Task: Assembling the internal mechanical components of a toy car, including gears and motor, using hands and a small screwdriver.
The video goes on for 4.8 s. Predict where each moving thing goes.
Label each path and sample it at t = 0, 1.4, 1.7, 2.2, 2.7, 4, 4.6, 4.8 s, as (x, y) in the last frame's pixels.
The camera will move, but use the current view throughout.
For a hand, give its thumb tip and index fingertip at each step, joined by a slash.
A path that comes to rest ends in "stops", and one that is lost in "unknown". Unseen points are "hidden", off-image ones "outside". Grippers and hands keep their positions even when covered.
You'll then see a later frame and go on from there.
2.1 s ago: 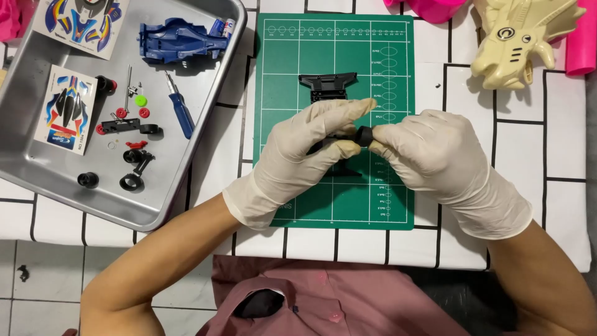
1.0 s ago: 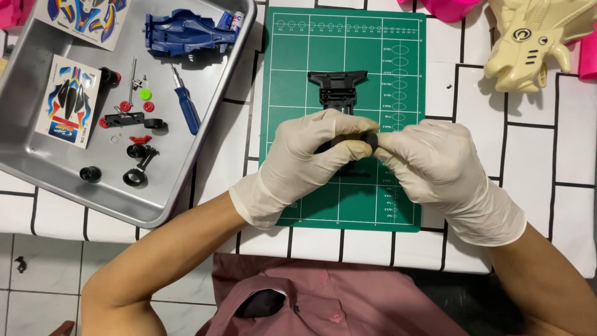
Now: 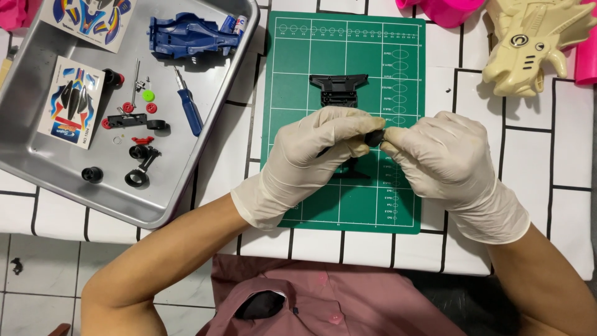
black wheel on a metal axle: (374, 138) (369, 142) (375, 144) (375, 148) (374, 139) (378, 150) (377, 144) (377, 145)
left hand: (366, 145)/(377, 125) (366, 149)/(373, 125) (374, 160)/(380, 126) (370, 159)/(377, 132) (374, 156)/(376, 111) (375, 163)/(383, 130) (373, 157)/(378, 122) (369, 149)/(379, 126)
right hand: (383, 141)/(389, 134) (377, 153)/(382, 130) (388, 142)/(387, 132) (382, 148)/(385, 146) (389, 140)/(387, 131) (388, 150)/(393, 149) (388, 143)/(388, 136) (388, 143)/(390, 140)

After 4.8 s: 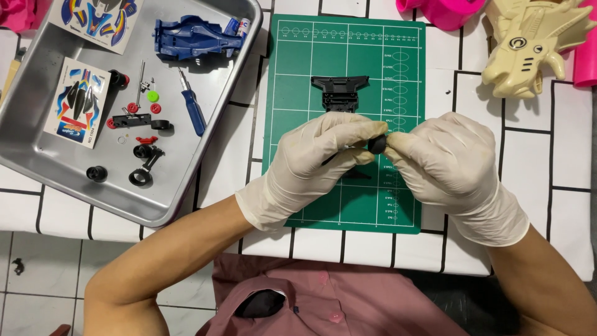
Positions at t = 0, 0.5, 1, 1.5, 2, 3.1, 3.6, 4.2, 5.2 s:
black wheel on a metal axle: (377, 144) (380, 143) (379, 143) (378, 144) (378, 146) (373, 144) (369, 149) (366, 150) (378, 116)
left hand: (369, 148)/(378, 125) (370, 149)/(379, 125) (375, 157)/(377, 124) (371, 153)/(376, 125) (369, 153)/(378, 129) (371, 155)/(371, 133) (373, 165)/(366, 145) (378, 169)/(371, 147) (361, 129)/(360, 88)
right hand: (388, 142)/(389, 139) (392, 141)/(393, 138) (392, 141)/(394, 136) (389, 138)/(395, 135) (389, 139)/(393, 135) (382, 148)/(386, 135) (379, 154)/(384, 144) (385, 145)/(384, 145) (413, 109)/(427, 107)

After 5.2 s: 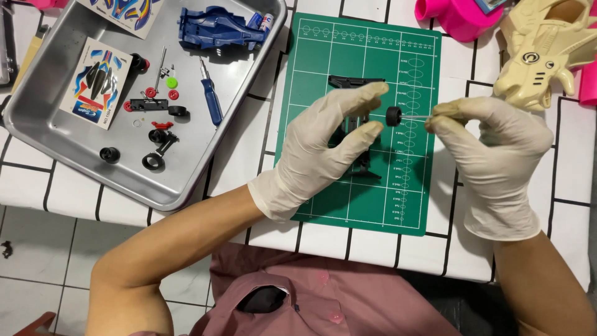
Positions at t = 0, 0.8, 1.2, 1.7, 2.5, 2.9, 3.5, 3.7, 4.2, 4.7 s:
black wheel on a metal axle: (394, 117) (420, 97) stops
black toy wheel: (139, 63) (139, 63) (139, 63) (139, 63) (139, 63) (139, 63) (141, 63) (160, 53) (398, 148) (391, 148)
thin metal axle: (160, 67) (160, 67) (160, 67) hidden hidden hidden hidden hidden (397, 141) (403, 155)
left hand: (379, 127)/(381, 88) (359, 122)/(370, 108) (144, 55)/(154, 57) (161, 45)/(162, 31) (397, 163)/(399, 158) (297, 103)/(307, 79) (141, 80)/(140, 58) (160, 62)/(161, 40) (399, 164)/(413, 135) (392, 155)/(405, 124)
right hand: (426, 113)/(441, 112) (438, 79)/(437, 76) (456, 82)/(464, 51) (475, 83)/(479, 75) (379, 171)/(389, 153) (383, 168)/(380, 155) (383, 156)/(382, 151) (384, 153)/(383, 144) (429, 148)/(420, 144) (411, 153)/(416, 150)

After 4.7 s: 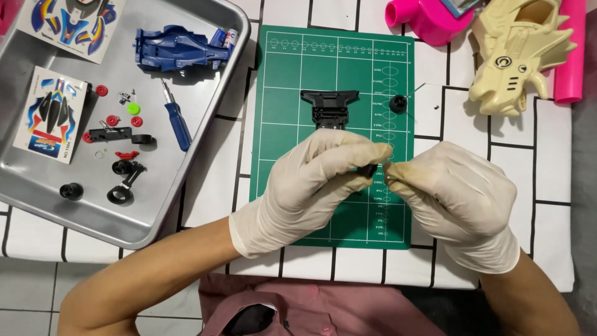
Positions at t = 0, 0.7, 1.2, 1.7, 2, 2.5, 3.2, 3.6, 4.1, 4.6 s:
black toy wheel: (368, 170) (362, 176) (363, 178) (363, 176) (360, 169) (357, 165) (362, 154) (361, 157) (363, 158) hidden
thin metal axle: (384, 167) (376, 181) (375, 184) hidden hidden hidden hidden hidden hidden hidden
left hand: (369, 177)/(379, 148) (356, 187)/(373, 159) (355, 188)/(375, 162) (356, 184)/(372, 161) (358, 164)/(370, 155) (348, 156)/(369, 153) (359, 159)/(364, 137) (358, 161)/(363, 142) (359, 162)/(365, 145) (363, 164)/(363, 158)
right hand: (388, 175)/(393, 172) (386, 178)/(384, 177) (384, 185)/(381, 175) (383, 181)/(380, 172) (377, 173)/(377, 171) (375, 169)/(373, 170) (377, 157)/(377, 157) (373, 162)/(372, 159) (376, 159)/(375, 159) (389, 161)/(372, 162)

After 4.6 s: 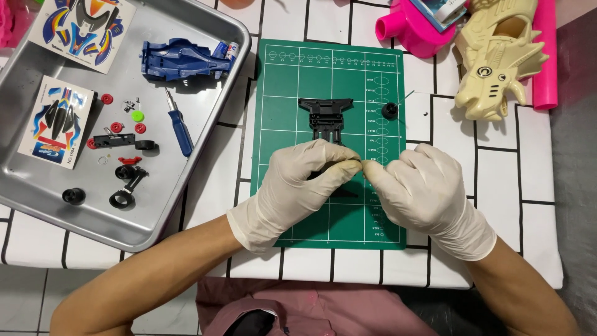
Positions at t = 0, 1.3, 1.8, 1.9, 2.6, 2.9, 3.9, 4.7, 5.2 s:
black toy wheel: hidden (354, 157) (359, 159) (357, 162) (353, 167) (357, 164) (358, 170) (356, 167) (358, 163)
left hand: (358, 164)/(358, 158) (360, 157)/(364, 141) (360, 160)/(363, 139) (361, 165)/(364, 144) (358, 171)/(359, 154) (364, 165)/(369, 147) (360, 169)/(367, 155) (354, 157)/(368, 163) (359, 166)/(364, 148)
right hand: (382, 160)/(366, 162) (367, 157)/(362, 151) (370, 162)/(367, 162) (369, 162)/(365, 164) (365, 167)/(359, 171) (367, 167)/(362, 171) (364, 170)/(362, 182) (365, 168)/(358, 189) (363, 167)/(358, 183)

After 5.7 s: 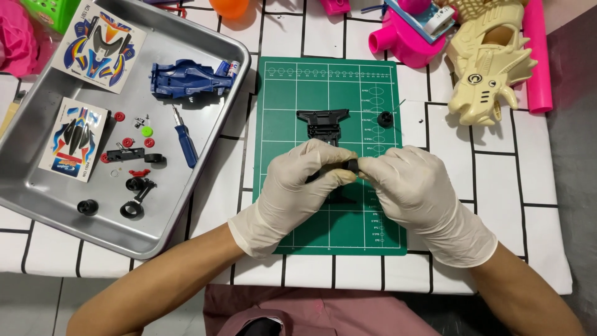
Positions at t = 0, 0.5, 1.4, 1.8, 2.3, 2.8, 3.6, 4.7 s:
black toy wheel: (352, 165) (352, 164) (350, 164) (349, 166) (348, 168) (351, 179) stops
left hand: (356, 171)/(353, 155) (354, 167)/(356, 147) (354, 166)/(354, 151) (351, 171)/(346, 181) (356, 175)/(352, 163) (351, 168)/(358, 162) (356, 170)/(367, 158) (356, 183)/(356, 163)
right hand: (373, 160)/(358, 162) (361, 169)/(355, 172) (359, 181)/(358, 171) (358, 173)/(362, 176) (358, 172)/(363, 167) (366, 175)/(368, 192) (365, 177)/(358, 185) (359, 188)/(358, 181)

